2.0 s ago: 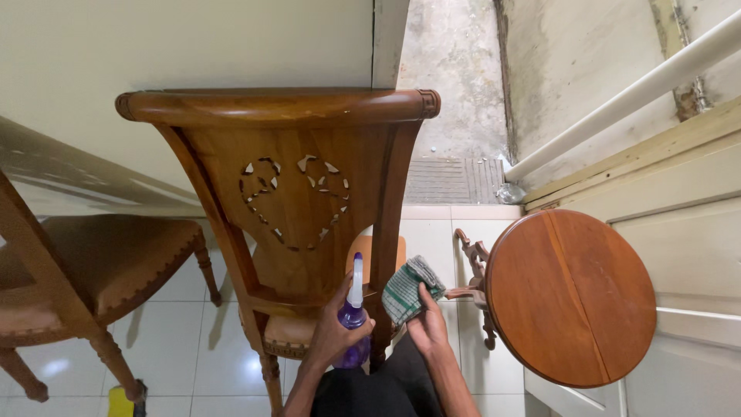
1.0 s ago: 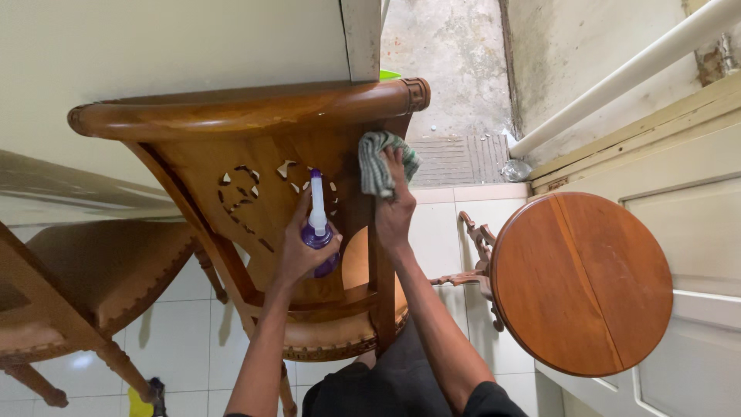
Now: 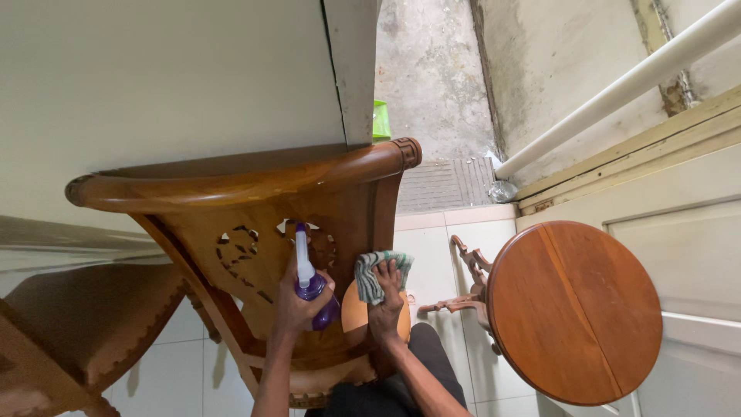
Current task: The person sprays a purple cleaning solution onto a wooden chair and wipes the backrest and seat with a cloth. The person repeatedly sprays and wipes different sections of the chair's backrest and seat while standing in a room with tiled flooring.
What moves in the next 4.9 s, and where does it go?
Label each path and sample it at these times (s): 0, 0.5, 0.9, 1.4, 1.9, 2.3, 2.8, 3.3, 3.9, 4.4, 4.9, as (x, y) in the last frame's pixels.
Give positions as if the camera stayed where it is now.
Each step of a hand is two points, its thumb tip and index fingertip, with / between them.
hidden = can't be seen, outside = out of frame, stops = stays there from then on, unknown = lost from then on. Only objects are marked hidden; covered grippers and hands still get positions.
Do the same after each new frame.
green and grey striped cloth: (381, 276) (378, 267) (380, 201) (382, 243) (369, 256) (375, 242) (373, 199) (367, 254) (371, 276) (373, 233) (379, 200)
right hand: (369, 281)/(373, 265) (364, 276)/(368, 261) (371, 216)/(373, 196) (372, 256)/(380, 233) (362, 271)/(360, 250) (369, 256)/(366, 237) (362, 215)/(364, 195) (356, 265)/(358, 250) (359, 283)/(365, 269) (368, 254)/(367, 224) (372, 211)/(377, 188)

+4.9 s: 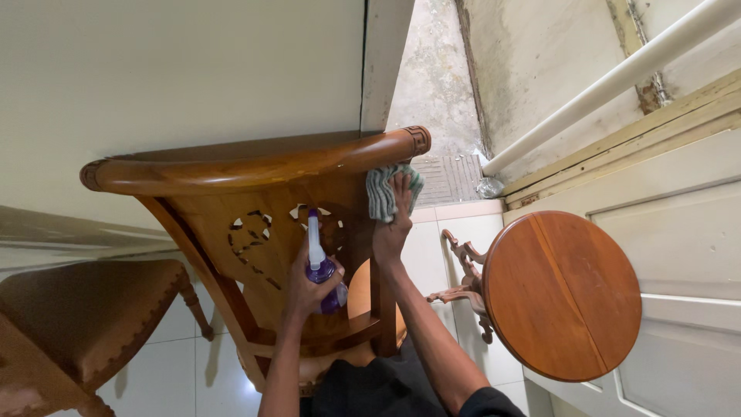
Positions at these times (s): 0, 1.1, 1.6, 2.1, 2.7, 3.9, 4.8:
purple spray bottle: (322, 271) (324, 273) (324, 273) (325, 276) (322, 283) (354, 385) (360, 409)
green and grey striped cloth: (391, 191) (385, 287) (385, 229) (392, 196) (392, 287) (386, 355) (391, 379)
left hand: (341, 270)/(321, 227) (344, 272)/(320, 228) (346, 271)/(321, 227) (345, 274)/(320, 232) (343, 284)/(322, 244) (371, 386)/(343, 317) (377, 409)/(348, 337)
right hand: (384, 202)/(390, 179) (383, 298)/(378, 275) (374, 239)/(379, 219) (387, 215)/(398, 188) (392, 293)/(383, 277) outside outside

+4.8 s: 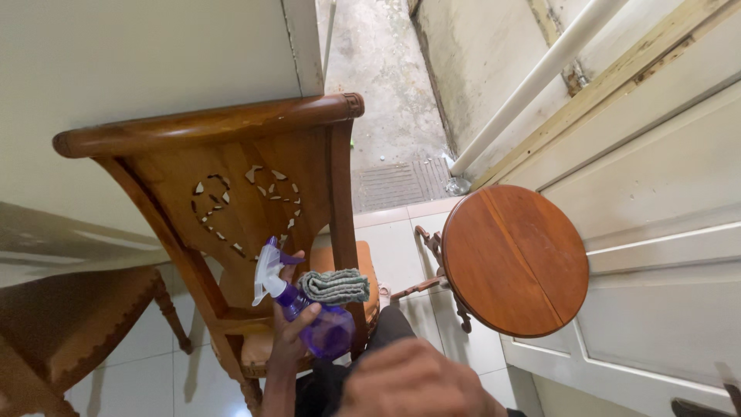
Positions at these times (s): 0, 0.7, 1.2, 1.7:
purple spray bottle: (306, 310) (358, 298) (374, 309) (389, 320)
green and grey striped cloth: (335, 286) (390, 277) (399, 257) (376, 244)
left hand: (319, 306)/(297, 254) (376, 292)/(356, 243) (400, 303)/(379, 264) (413, 315)/(382, 276)
right hand: outside/(349, 410) (391, 294)/(383, 274) (421, 250)/(401, 245) (400, 233)/(378, 237)

